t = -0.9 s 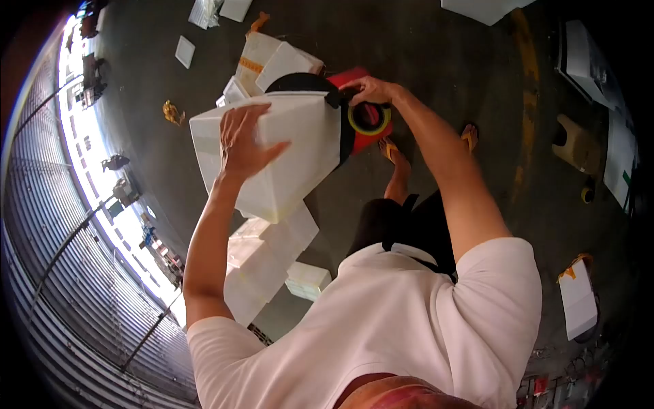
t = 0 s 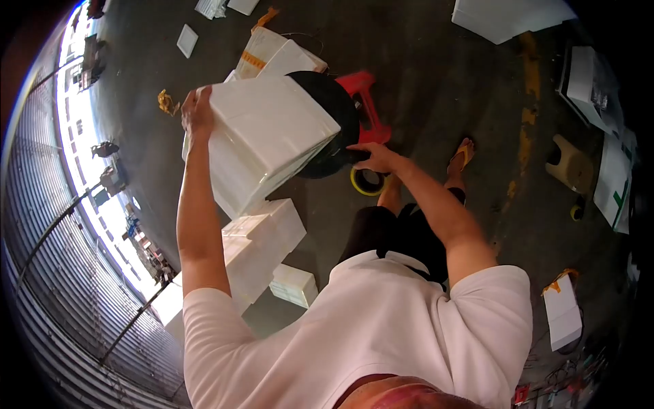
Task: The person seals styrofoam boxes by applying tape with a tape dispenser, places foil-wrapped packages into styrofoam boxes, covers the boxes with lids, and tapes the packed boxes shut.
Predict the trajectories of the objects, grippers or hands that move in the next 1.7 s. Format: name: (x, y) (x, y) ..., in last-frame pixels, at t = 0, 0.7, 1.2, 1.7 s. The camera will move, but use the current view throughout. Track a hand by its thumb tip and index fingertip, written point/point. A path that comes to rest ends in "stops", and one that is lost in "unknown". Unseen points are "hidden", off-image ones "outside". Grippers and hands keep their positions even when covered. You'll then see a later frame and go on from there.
white styrofoam box: (260, 138) (256, 155) (239, 171) (260, 171)
tape dispenser with yellow-rimmed tape roll: (366, 175) (330, 151) (322, 130) (341, 148)
left hand: (209, 87)/(206, 88) (188, 110)/(181, 115) (259, 151)/(242, 121) (267, 120)/(252, 102)
right hand: (357, 167)/(348, 147) (337, 135)/(349, 118) (302, 124)/(289, 107) (329, 142)/(314, 117)

